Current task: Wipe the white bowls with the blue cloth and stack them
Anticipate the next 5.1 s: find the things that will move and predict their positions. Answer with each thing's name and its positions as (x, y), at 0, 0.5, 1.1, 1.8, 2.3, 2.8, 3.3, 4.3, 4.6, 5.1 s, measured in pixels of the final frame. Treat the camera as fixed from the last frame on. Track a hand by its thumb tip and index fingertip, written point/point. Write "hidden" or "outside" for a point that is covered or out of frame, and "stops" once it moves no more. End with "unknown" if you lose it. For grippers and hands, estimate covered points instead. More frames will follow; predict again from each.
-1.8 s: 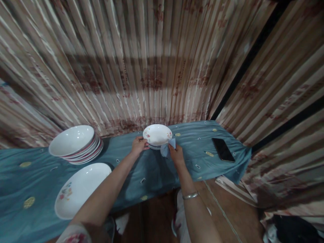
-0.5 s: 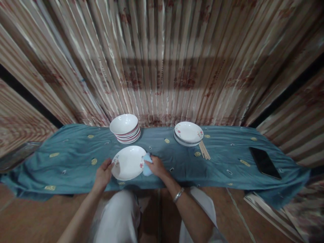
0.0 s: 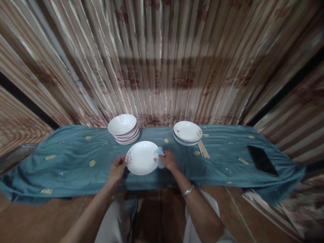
shallow white floral bowl: (143, 158) (154, 155) (152, 156) stops
blue cloth: (160, 157) (169, 152) (159, 156) (144, 161) (142, 156) (143, 157) (146, 159) (152, 150) (161, 155) (155, 165)
left hand: (131, 160)/(127, 156) (143, 159)/(139, 153) (142, 161)/(141, 155) (141, 159)/(142, 155) (142, 162)/(142, 154) (143, 162)/(142, 154) (142, 162)/(141, 156) (142, 162)/(141, 155) (142, 161)/(142, 153) (140, 155)/(143, 152)
right hand: (160, 156)/(158, 154) (168, 155)/(170, 147) (166, 163)/(162, 162) (143, 162)/(140, 161) (143, 156)/(140, 155) (145, 158)/(142, 156) (151, 159)/(145, 155) (154, 150)/(150, 150) (165, 156)/(160, 155) (158, 168)/(155, 169)

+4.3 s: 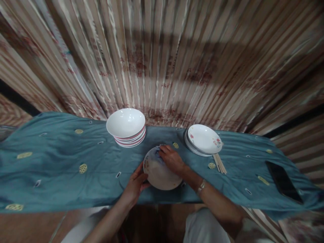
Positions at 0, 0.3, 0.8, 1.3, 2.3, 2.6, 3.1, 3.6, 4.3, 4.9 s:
blue cloth: (159, 156) (170, 163) (164, 176) (154, 172) (161, 156) (165, 160) (166, 172) (157, 175) (147, 156) (162, 149)
left hand: (149, 174)/(145, 161) (150, 172)/(147, 159) (148, 165)/(149, 158) stops
right hand: (162, 156)/(157, 156) (175, 165)/(169, 162) (167, 182)/(164, 182) (156, 175)/(151, 174) (164, 158)/(160, 157) (170, 162)/(166, 159) (171, 176)/(166, 171) (161, 181)/(154, 177) (151, 160)/(147, 156) (167, 151)/(164, 149)

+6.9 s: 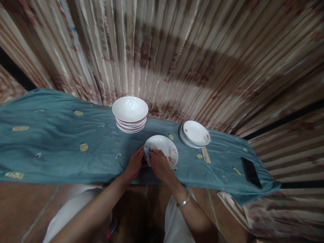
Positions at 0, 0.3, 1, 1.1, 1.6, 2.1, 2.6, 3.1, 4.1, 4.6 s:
shallow white floral bowl: (161, 153) (161, 153) (161, 153) (161, 153) (162, 152) (161, 153) (160, 153) (167, 149) (164, 150) (158, 148)
blue cloth: (149, 155) (148, 148) (163, 154) (162, 157) (154, 162) (173, 168) (181, 172) (180, 165) (163, 131) hidden
left hand: (146, 149)/(148, 145) (146, 149)/(147, 145) (147, 149)/(147, 145) (147, 149)/(147, 145) (149, 148)/(149, 144) (147, 149)/(149, 148) (155, 170)/(160, 167) (164, 160)/(166, 159) (161, 149)/(160, 146) (152, 146)/(152, 144)
right hand: (151, 157)/(147, 159) (152, 150)/(149, 150) (168, 155)/(164, 154) (167, 157)/(163, 157) (158, 166)/(153, 166) (174, 169)/(170, 169) (185, 170)/(183, 166) (188, 163)/(184, 160) (167, 131)/(162, 126) unknown

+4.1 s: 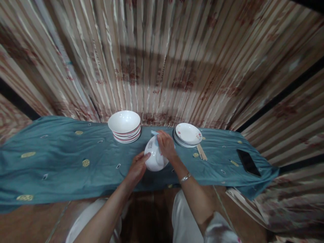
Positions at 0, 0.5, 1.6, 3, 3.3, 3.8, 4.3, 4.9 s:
shallow white floral bowl: (157, 153) (153, 152) (160, 157) stops
blue cloth: (156, 136) hidden (156, 161) (149, 146) (157, 145) (166, 150) (163, 161) (150, 162)
left hand: (153, 153)/(154, 150) (147, 151)/(148, 150) (149, 153)/(154, 152) (147, 156)/(150, 151) (148, 157)/(149, 152) stops

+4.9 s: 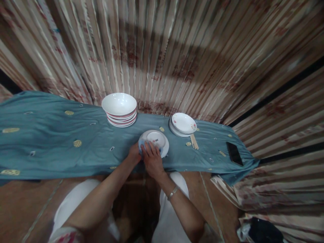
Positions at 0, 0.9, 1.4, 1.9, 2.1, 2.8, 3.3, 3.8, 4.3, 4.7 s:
blue cloth: (144, 147) (139, 137) (149, 132) (158, 135) (161, 138) (159, 149) (150, 153) (142, 148) (142, 140) (147, 137)
right hand: (145, 156)/(140, 146) (141, 135)/(141, 135) (150, 131)/(152, 130) (162, 135)/(162, 133) (164, 140)/(165, 136) (157, 156)/(166, 148) (155, 168)/(152, 153) (145, 157)/(141, 146) (141, 144)/(142, 134) (148, 135)/(150, 128)

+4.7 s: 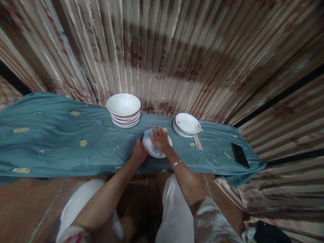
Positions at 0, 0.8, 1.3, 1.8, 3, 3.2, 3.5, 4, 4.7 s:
shallow white floral bowl: (157, 143) (156, 143) (157, 143) (157, 144) (156, 143) (156, 143) (157, 143) (157, 143) (160, 136)
blue cloth: (150, 137) (162, 138) (155, 147) (145, 144) (166, 138) (166, 143) (166, 152) (162, 159) (167, 159)
left hand: (140, 139)/(149, 136) (140, 139)/(148, 137) (140, 139)/(150, 137) (139, 139)/(146, 136) (138, 138)/(149, 137) (139, 138)/(150, 137) (144, 137)/(149, 134) (149, 140)/(151, 135) (159, 140)/(156, 135)
right hand: (151, 136)/(153, 128) (165, 141)/(167, 134) (157, 155)/(159, 143) (146, 150)/(143, 142) (167, 136)/(167, 139) unknown

